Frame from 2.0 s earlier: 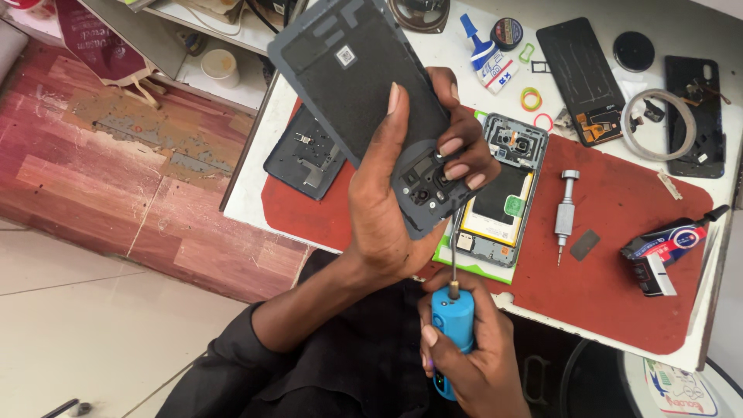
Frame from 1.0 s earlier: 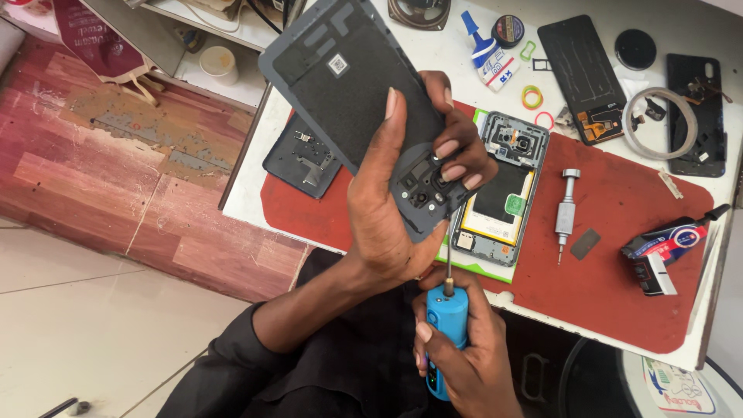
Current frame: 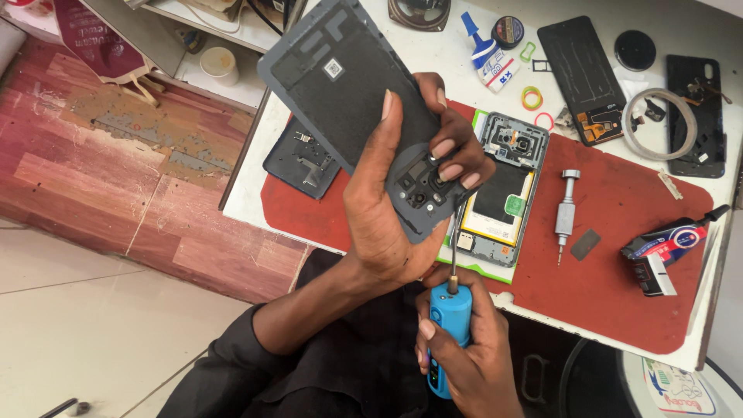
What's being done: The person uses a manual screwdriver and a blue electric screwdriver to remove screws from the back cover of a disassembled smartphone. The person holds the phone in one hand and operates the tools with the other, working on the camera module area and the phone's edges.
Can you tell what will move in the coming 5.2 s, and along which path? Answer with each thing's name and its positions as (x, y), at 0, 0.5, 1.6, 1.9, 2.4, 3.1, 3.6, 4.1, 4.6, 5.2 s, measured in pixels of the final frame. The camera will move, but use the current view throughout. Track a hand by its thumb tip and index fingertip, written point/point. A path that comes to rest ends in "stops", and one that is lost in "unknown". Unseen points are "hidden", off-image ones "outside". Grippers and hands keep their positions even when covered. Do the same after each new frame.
gray phone back cover: (363, 117) (368, 120) (349, 108) (377, 117) (383, 120) (381, 120) (392, 117) (395, 117) (399, 120) (418, 124)
blue electric screwdriver: (449, 324) (454, 321) (497, 318) (463, 319) (468, 316) (468, 316) (470, 317) (468, 317) (474, 315) (480, 318)
left hand: (385, 100)/(428, 134) (390, 102)/(431, 139) (355, 90)/(424, 133) (388, 98)/(449, 138) (396, 102)/(450, 145) (394, 99)/(447, 144) (394, 97)/(454, 143) (396, 97)/(465, 137) (398, 100)/(464, 139) (414, 95)/(486, 143)
right hand: (420, 320)/(429, 281) (423, 317)/(434, 278) (465, 308)/(484, 270) (431, 320)/(438, 268) (436, 312)/(446, 273) (435, 314)/(445, 275) (438, 314)/(448, 275) (434, 314)/(444, 278) (442, 311)/(453, 272) (447, 314)/(456, 279)

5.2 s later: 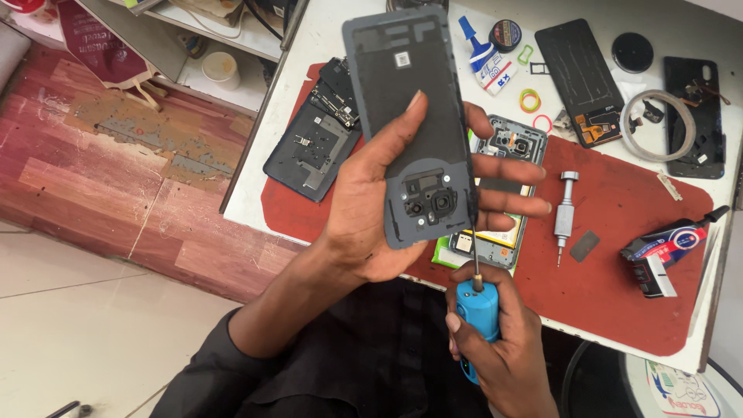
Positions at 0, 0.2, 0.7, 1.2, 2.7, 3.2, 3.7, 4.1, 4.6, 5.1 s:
gray phone back cover: (411, 125) (414, 125) (421, 126) (418, 124) (414, 125) (415, 130) (416, 131) (424, 135) (427, 140) (420, 138)
left hand: (407, 97)/(478, 143) (414, 100)/(496, 152) (419, 101)/(496, 169) (418, 101)/(488, 176) (424, 107)/(463, 180) (420, 105)/(468, 176) (423, 109)/(476, 178) (430, 112)/(481, 195) (435, 116)/(479, 201) (426, 115)/(482, 183)

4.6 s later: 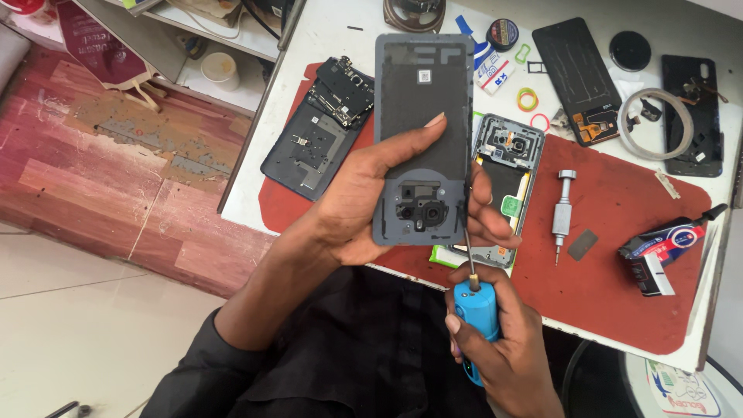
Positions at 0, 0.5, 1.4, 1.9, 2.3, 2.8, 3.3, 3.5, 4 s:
gray phone back cover: (423, 139) (416, 137) (422, 145) (422, 143) (423, 142) (422, 145) (412, 137) (409, 141) (440, 168)
blue electric screwdriver: (476, 318) (478, 318) (480, 315) (477, 313) (481, 311) (484, 311) (487, 312) (487, 301) (459, 280)
left hand: (430, 115)/(475, 200) (422, 114)/(477, 182) (429, 122)/(484, 195) (430, 122)/(487, 198) (437, 128)/(490, 192) (436, 131)/(489, 193) (437, 142)/(462, 146) (448, 163)/(434, 115) (464, 192)/(490, 193)
right hand: (446, 319)/(451, 283) (448, 316)/(453, 281) (450, 312)/(455, 276) (449, 310)/(452, 276) (453, 307)/(458, 271) (453, 308)/(459, 271) (457, 309)/(463, 271) (466, 296)/(470, 256) (435, 267)/(445, 239)

